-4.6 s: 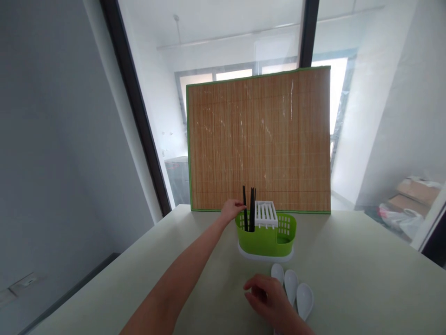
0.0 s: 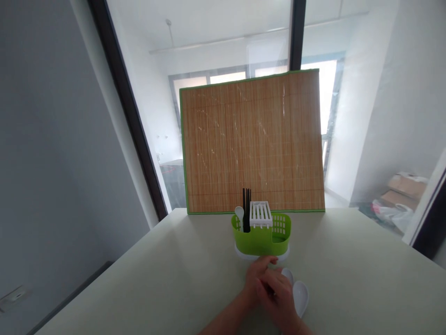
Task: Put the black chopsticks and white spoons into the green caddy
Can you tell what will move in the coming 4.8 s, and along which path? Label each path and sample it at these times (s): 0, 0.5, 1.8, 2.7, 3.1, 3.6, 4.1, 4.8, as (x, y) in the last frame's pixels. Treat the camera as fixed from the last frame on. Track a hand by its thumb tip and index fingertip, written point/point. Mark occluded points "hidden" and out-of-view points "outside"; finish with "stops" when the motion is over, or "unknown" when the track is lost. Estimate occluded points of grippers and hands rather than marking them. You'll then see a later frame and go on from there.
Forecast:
white spoon: (287, 279) hidden (239, 243) (238, 216) stops
white spoon: (300, 301) (300, 301) (300, 301) (300, 301) (300, 301) (300, 301) (278, 289) (251, 274)
right hand: (258, 282)/(259, 291) (259, 278)/(259, 284) (252, 276)/(250, 267) (251, 279)/(248, 276) (253, 275)/(252, 279) (267, 269)/(266, 275) (267, 269)/(264, 271) (249, 285)/(258, 294)

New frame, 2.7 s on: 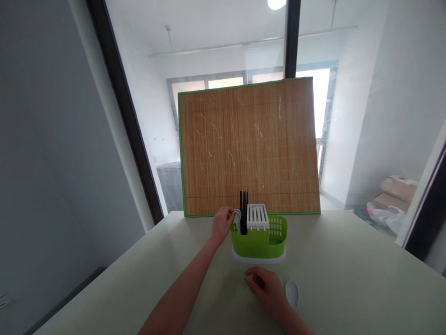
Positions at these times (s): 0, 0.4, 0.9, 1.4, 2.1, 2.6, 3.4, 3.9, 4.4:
white spoon: (291, 297) (291, 297) (291, 297) (272, 287) (249, 276) (233, 246) (235, 221) (234, 221) hidden
right hand: (248, 281)/(246, 279) (250, 277)/(249, 282) (264, 271)/(264, 277) (264, 270)/(262, 273) (247, 287)/(256, 296) (247, 286)/(246, 273) (246, 287)/(243, 280) (247, 284)/(244, 277) (268, 256)/(270, 239)

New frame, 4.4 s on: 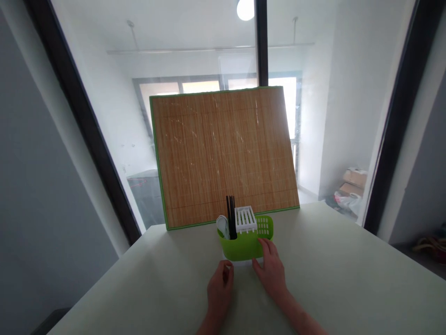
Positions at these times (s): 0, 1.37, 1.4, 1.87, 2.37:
green utensil caddy: (245, 240) (310, 229) (312, 228) (326, 219) (325, 215)
right hand: (259, 257)/(259, 240) (325, 237)/(328, 236) (327, 236)/(330, 235) (338, 228)/(343, 227) (338, 224)/(338, 219)

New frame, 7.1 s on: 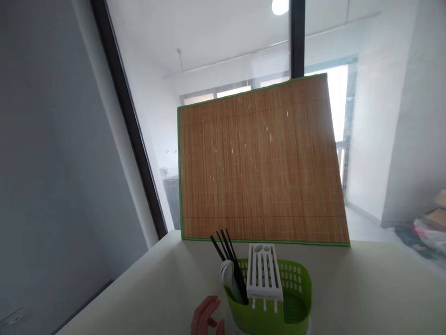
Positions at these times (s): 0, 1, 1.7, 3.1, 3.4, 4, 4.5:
bunch of white spoons: (229, 278) (232, 265) (235, 265) outside outside outside outside

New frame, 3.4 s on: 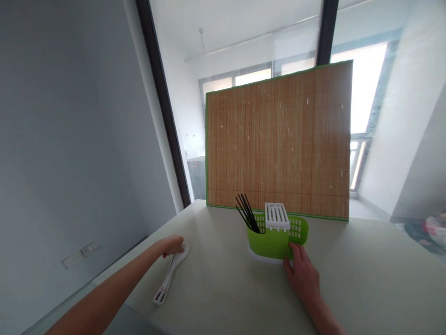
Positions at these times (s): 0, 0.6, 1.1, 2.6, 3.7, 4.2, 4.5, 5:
bunch of black chopsticks: (248, 213) (248, 213) (248, 213) (254, 240) (174, 231) (144, 259) (142, 261) (140, 263)
left hand: (185, 255)/(176, 255) (190, 250)/(179, 256) (226, 241)/(215, 218) (255, 209)/(247, 228) (179, 234)/(177, 237) (153, 253)/(151, 254) (150, 254)/(149, 257) (173, 249)/(164, 243)
right hand: (290, 257)/(290, 246) (290, 257)/(289, 245) (291, 256)/(290, 244) (254, 288)/(262, 255) (252, 304)/(250, 303) unknown

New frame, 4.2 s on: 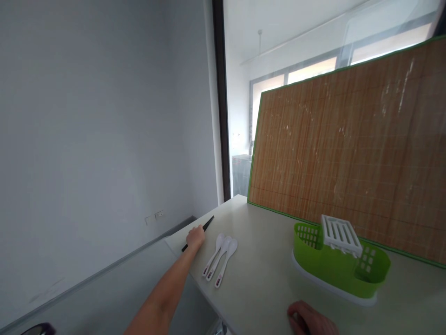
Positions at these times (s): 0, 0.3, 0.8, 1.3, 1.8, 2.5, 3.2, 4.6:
green utensil caddy: (339, 262) (339, 262) (339, 262) (339, 262) (328, 258) (251, 209) (246, 206) (243, 206)
left hand: (204, 231)/(202, 231) (202, 231)/(200, 233) (219, 233)/(213, 225) (263, 243)/(260, 225) (308, 250)/(300, 241) (238, 206)/(238, 201) (253, 219)/(250, 216) (290, 278)/(291, 277)

